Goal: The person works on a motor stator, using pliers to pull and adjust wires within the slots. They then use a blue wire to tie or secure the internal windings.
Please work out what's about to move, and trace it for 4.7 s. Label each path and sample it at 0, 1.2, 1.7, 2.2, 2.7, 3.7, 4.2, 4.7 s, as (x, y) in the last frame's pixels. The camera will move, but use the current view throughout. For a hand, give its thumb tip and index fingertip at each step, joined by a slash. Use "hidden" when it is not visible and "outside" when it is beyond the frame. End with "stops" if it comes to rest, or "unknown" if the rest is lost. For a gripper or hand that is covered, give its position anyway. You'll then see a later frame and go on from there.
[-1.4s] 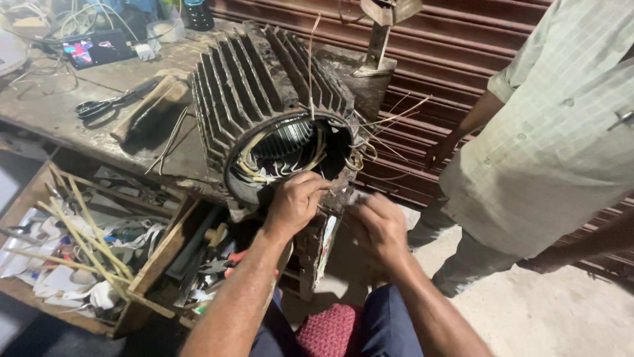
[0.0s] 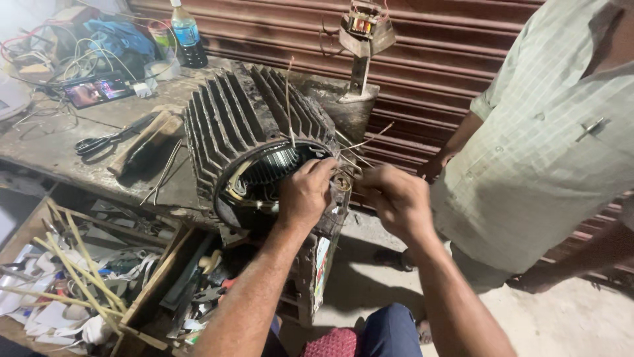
long blue wire: hidden outside outside (133, 290) (143, 270) (172, 257) (257, 247) (252, 243)
left hand: (328, 174)/(336, 161) (45, 254)/(36, 264) (55, 288)/(84, 276) (199, 291)/(232, 282) (236, 292)/(261, 313) (226, 276)/(249, 288) (295, 302)/(300, 298) (329, 288)/(338, 256)
right hand: (370, 186)/(364, 183) (460, 225)/(456, 218) (308, 313)/(303, 307) (266, 300)/(259, 281) (292, 320)/(290, 316) (329, 310)/(317, 294) (344, 265)/(335, 272) (337, 280)/(333, 280)

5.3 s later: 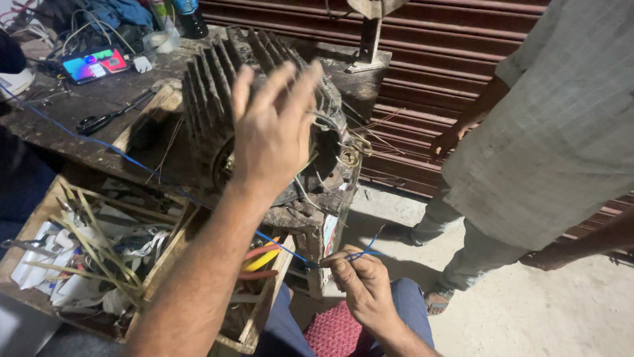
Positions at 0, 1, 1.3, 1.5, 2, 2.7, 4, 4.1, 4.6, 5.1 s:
long blue wire: (269, 241) (194, 189) (197, 187) (195, 185) (188, 184) (191, 178) (182, 173) stops
left hand: (313, 116)/(319, 76) (309, 229)/(312, 213) (305, 207)/(304, 201) (287, 198)/(287, 194) (271, 179)/(269, 173) (279, 200)/(275, 194) (281, 206)/(278, 200) (281, 206)/(278, 200) (278, 185)/(274, 178) (272, 188)/(268, 174)
right hand: (336, 262)/(324, 266) (304, 227)/(294, 233) (301, 222)/(288, 221) (303, 217)/(283, 211) (296, 201)/(274, 214) (278, 205)/(264, 203) (282, 207)/(264, 206) (281, 206)/(264, 206) (304, 186)/(286, 199) (308, 191)/(290, 200)

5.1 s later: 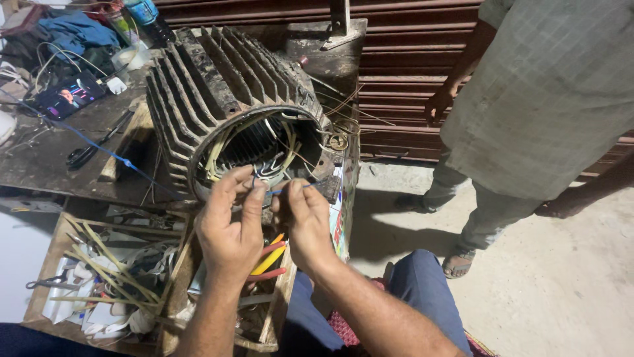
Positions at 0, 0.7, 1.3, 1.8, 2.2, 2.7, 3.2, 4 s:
finned motor stator: (236, 114) (236, 114) (230, 115) (220, 112) (220, 107) stops
long blue wire: (163, 188) (140, 201) (138, 125) (90, 102) (87, 120) (174, 209) (170, 213) (146, 224)
left hand: (256, 187)/(250, 173) (117, 220)/(117, 226) (119, 149)/(121, 144) (82, 125)/(75, 119) (70, 132)/(68, 126) (206, 236)/(209, 226) (217, 228)/(224, 222) (218, 237)/(222, 228)
right hand: (298, 183)/(282, 194) (380, 111)/(374, 112) (322, 88)/(305, 91) (310, 108)/(303, 103) (294, 115)/(300, 104) (266, 250)/(262, 226) (261, 235)/(252, 248) (246, 230)/(238, 257)

